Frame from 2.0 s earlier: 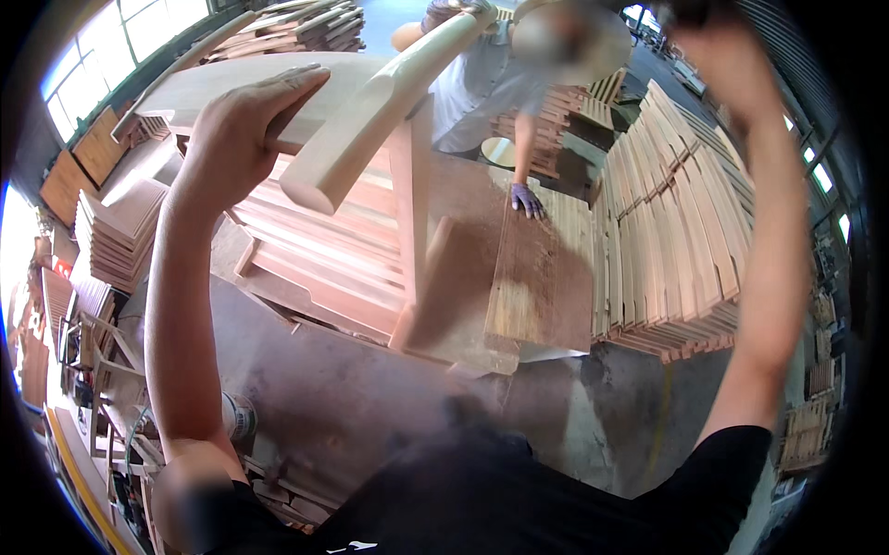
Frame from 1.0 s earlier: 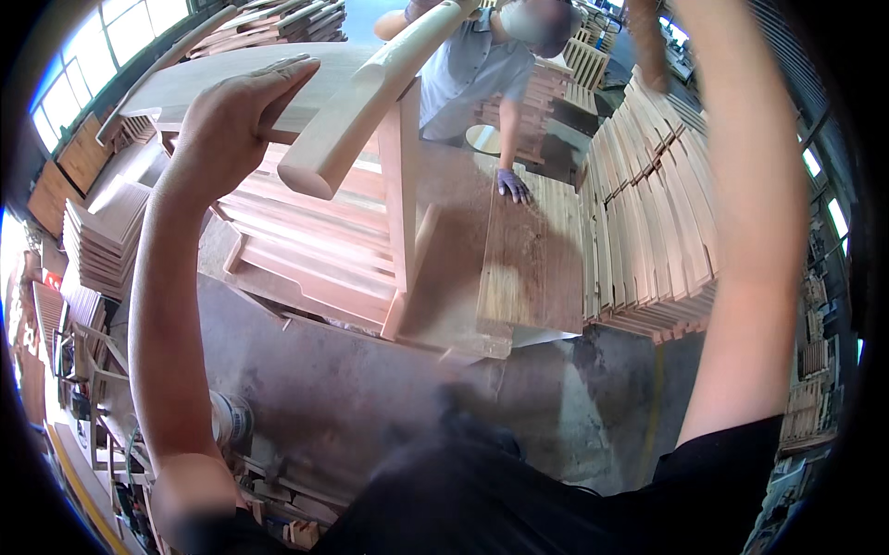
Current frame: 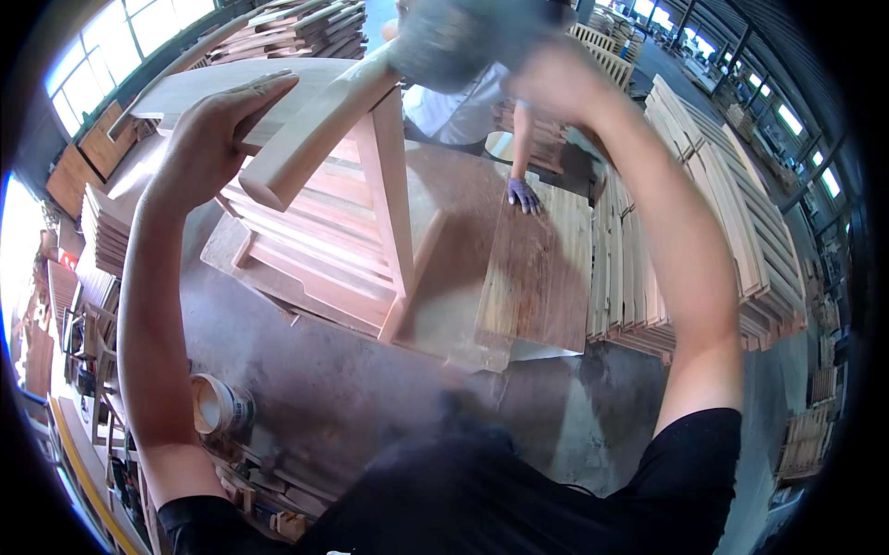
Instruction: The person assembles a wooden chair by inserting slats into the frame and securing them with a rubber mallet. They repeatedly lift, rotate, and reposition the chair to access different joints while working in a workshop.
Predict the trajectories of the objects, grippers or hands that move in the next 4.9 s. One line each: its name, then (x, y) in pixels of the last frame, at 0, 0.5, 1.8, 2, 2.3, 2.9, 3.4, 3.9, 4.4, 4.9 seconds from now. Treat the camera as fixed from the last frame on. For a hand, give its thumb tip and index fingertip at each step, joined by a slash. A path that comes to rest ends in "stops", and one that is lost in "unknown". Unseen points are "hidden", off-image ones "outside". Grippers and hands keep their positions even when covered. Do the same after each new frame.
slatted wooden chair frame: (326, 205) (333, 195) (187, 156) (179, 143) (171, 137) (173, 124) (170, 125) (166, 118) (161, 116) (170, 113)
rubber mallet with wooden handle: (479, 42) (545, 304) (249, 257) (227, 236) (168, 239) (80, 200) (81, 198) (80, 195) (81, 195) (51, 124)
left hand: (255, 139)/(290, 77) (264, 153)/(280, 84) (160, 164)/(162, 164) (162, 117)/(171, 114) (178, 84)/(197, 83) (176, 56)/(176, 59) (175, 51)/(173, 57) (162, 64)/(161, 73) (158, 73)/(165, 75) (171, 56)/(179, 60)
right hand: (508, 85)/(513, 69) (533, 312)/(539, 312) (238, 262)/(244, 247) (219, 236)/(226, 229) (176, 230)/(177, 237) (78, 192)/(83, 197) (83, 189)/(86, 199) (83, 189)/(84, 201) (86, 188)/(85, 202) (56, 131)/(54, 132)

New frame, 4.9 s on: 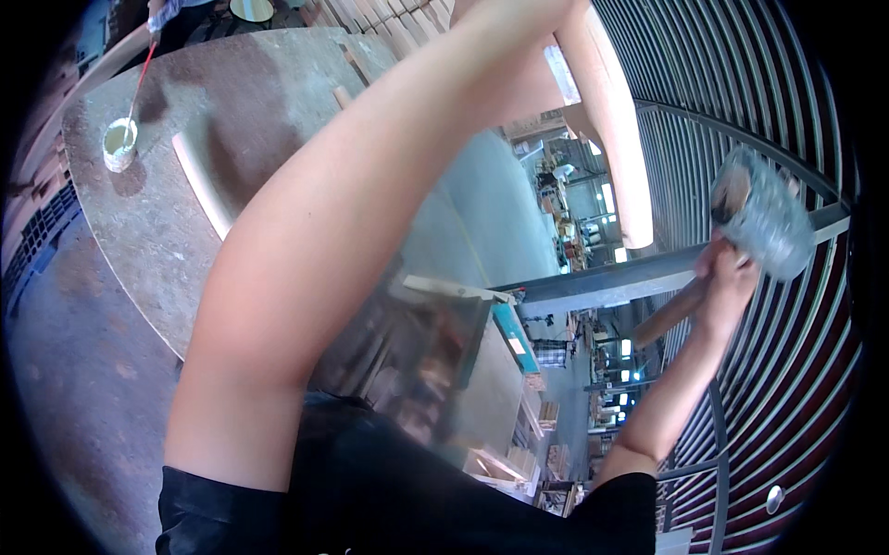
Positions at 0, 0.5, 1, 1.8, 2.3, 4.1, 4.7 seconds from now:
slatted wooden chair frame: (521, 94) (514, 107) (502, 91) (451, 122) (420, 149) (512, 143) (477, 124)
rubber mallet with wooden handle: (736, 243) (679, 124) (679, 107) (652, 148) (478, 276) (425, 129) (439, 130)
left hand: outside/(578, 2) outside outside outside outside (496, 136)/(537, 109) (501, 117)/(510, 84)
right hand: (721, 241)/(718, 238) (670, 149)/(670, 152) (690, 141)/(690, 151) (640, 176)/(640, 186) (465, 278)/(467, 280) (397, 163)/(396, 165) (310, 175)/(296, 173)

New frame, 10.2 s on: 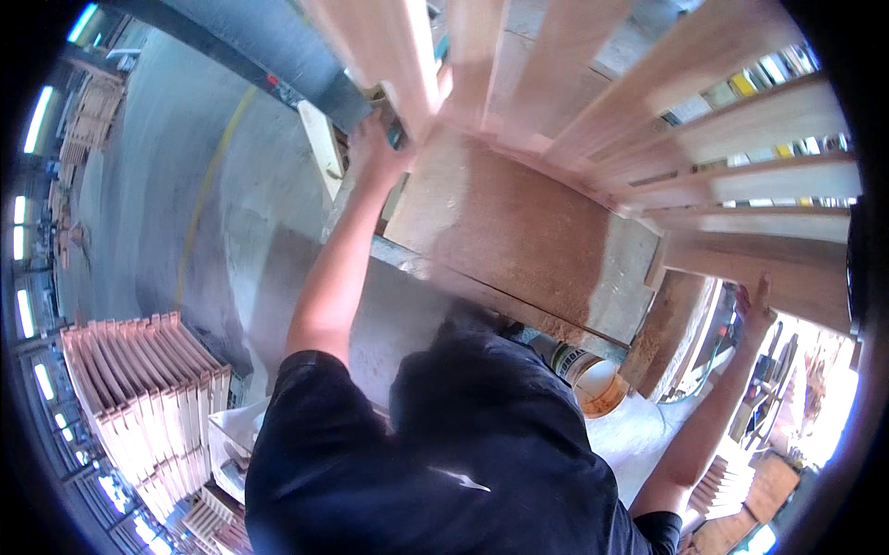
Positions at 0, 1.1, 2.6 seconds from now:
slatted wooden chair frame: (611, 118) (615, 108) (619, 141)
left hand: (417, 143)/(378, 112) (405, 96)/(397, 88) (400, 94)/(396, 87)

